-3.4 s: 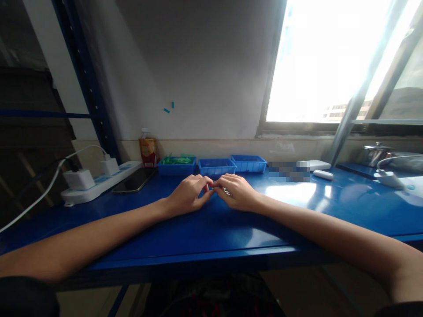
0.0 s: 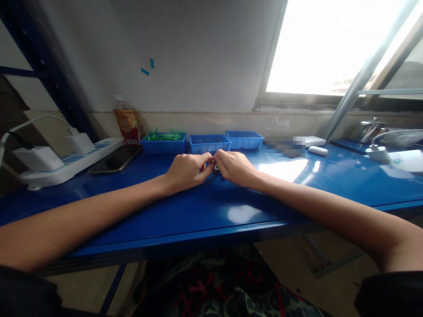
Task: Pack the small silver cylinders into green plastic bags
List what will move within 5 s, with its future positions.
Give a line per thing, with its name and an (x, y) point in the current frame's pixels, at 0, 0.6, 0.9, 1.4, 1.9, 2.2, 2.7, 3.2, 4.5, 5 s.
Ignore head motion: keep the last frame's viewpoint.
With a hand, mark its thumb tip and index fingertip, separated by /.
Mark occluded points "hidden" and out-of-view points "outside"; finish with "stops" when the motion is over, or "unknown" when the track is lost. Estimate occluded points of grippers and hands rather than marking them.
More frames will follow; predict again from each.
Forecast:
small silver cylinder: (213, 158) (209, 156) (236, 126) hidden hidden hidden hidden hidden hidden hidden
left hand: (213, 165)/(211, 163) (210, 156)/(207, 168) (212, 167)/(214, 156) (206, 166)/(213, 164) (212, 164)/(216, 152) (213, 165)/(217, 152) (215, 165)/(212, 163) (215, 166)/(212, 164) (214, 160)/(211, 169) (215, 166)/(212, 160)
right hand: (215, 160)/(217, 164) (213, 162)/(214, 167) (240, 127)/(237, 133) (240, 144)/(243, 136) (214, 158)/(217, 164) stops

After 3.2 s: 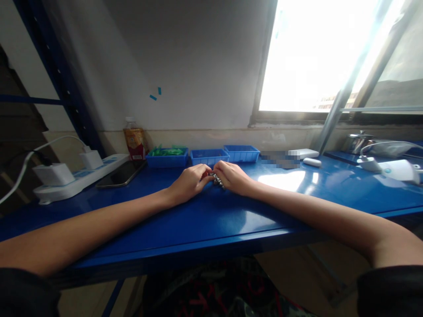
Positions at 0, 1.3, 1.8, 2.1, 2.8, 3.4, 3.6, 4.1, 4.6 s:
small silver cylinder: (212, 172) (211, 171) (212, 172) (212, 171) (212, 171) (211, 171) (211, 169) (240, 127) hidden
left hand: (214, 178)/(212, 176) (213, 172)/(210, 181) (214, 178)/(211, 173) (211, 173)/(210, 176) (212, 172)/(211, 174) (213, 175)/(211, 175) (213, 172)/(211, 178) (213, 183)/(218, 180) (215, 185)/(217, 185)
right hand: (214, 171)/(216, 175) (215, 175)/(212, 173) (214, 173)/(215, 175) (214, 177)/(212, 170) (214, 174)/(215, 174) (214, 175)/(213, 170) (215, 175)/(212, 172) (244, 133)/(243, 127) (222, 158)/(224, 154)

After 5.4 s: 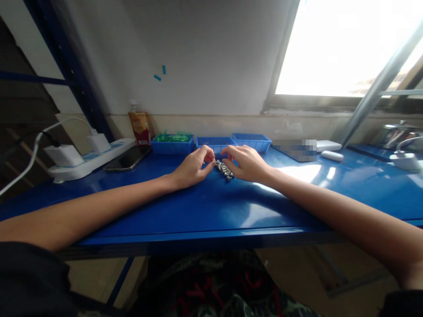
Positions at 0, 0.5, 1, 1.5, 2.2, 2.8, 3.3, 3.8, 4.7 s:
small silver cylinder: (215, 161) (216, 162) (217, 161) (216, 162) (217, 162) (215, 160) (215, 160) (215, 158) (232, 133)
right hand: (223, 160)/(220, 155) (220, 165)/(220, 162) (222, 165)/(217, 166) (220, 167)/(217, 165) (221, 166)/(217, 164) (221, 161)/(216, 161) (217, 165)/(217, 162) (217, 160)/(217, 161) (234, 136)/(232, 133)

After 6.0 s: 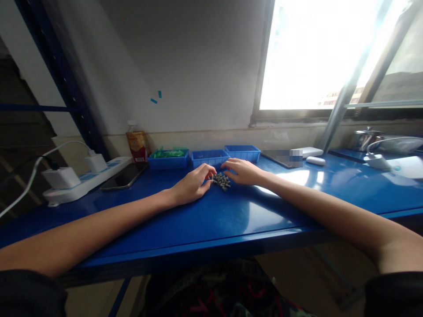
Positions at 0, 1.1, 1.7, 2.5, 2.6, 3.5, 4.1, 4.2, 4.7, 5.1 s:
left hand: (212, 183)/(216, 176) (216, 187)/(216, 184) (216, 191)/(223, 189) (216, 187)/(216, 190) (216, 187)/(217, 189) (220, 175)/(216, 186) (219, 177)/(215, 182) (220, 179)/(214, 184) (220, 174)/(220, 174) (218, 172)/(217, 173)
right hand: (225, 173)/(221, 169) (217, 182)/(219, 183) (218, 179)/(222, 183) (230, 190)/(224, 189) (229, 190)/(225, 190) (217, 177)/(213, 178) (217, 177)/(212, 171) (218, 180)/(209, 175) (217, 174)/(216, 174) (219, 174)/(215, 169)

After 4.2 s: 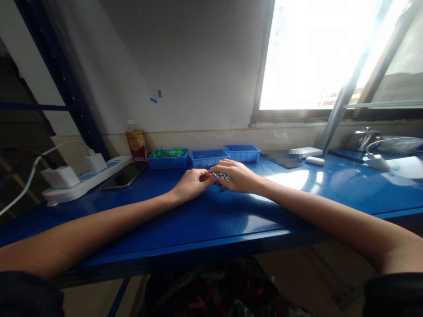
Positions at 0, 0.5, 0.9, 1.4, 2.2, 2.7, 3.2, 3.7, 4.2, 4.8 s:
left hand: (219, 178)/(214, 183) (220, 174)/(219, 174) (218, 171)/(217, 173) (217, 174)/(214, 172) (213, 167)/(214, 179) (215, 170)/(215, 176) (216, 171)/(216, 174) (214, 167)/(214, 178) (217, 171)/(215, 175) (217, 174)/(214, 173)

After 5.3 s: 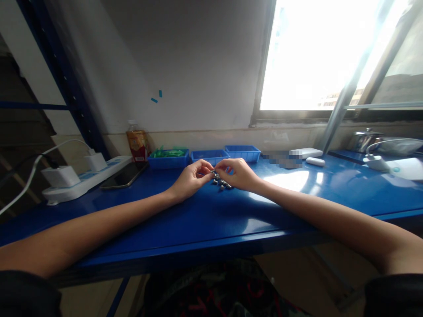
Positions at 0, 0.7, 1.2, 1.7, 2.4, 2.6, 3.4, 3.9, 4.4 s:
left hand: (217, 174)/(213, 172) (210, 164)/(213, 173) (216, 172)/(214, 176) (217, 174)/(214, 172) (217, 173)/(214, 174) (218, 175)/(213, 172) (216, 170)/(215, 179) (217, 173)/(214, 174) (213, 165)/(214, 178)

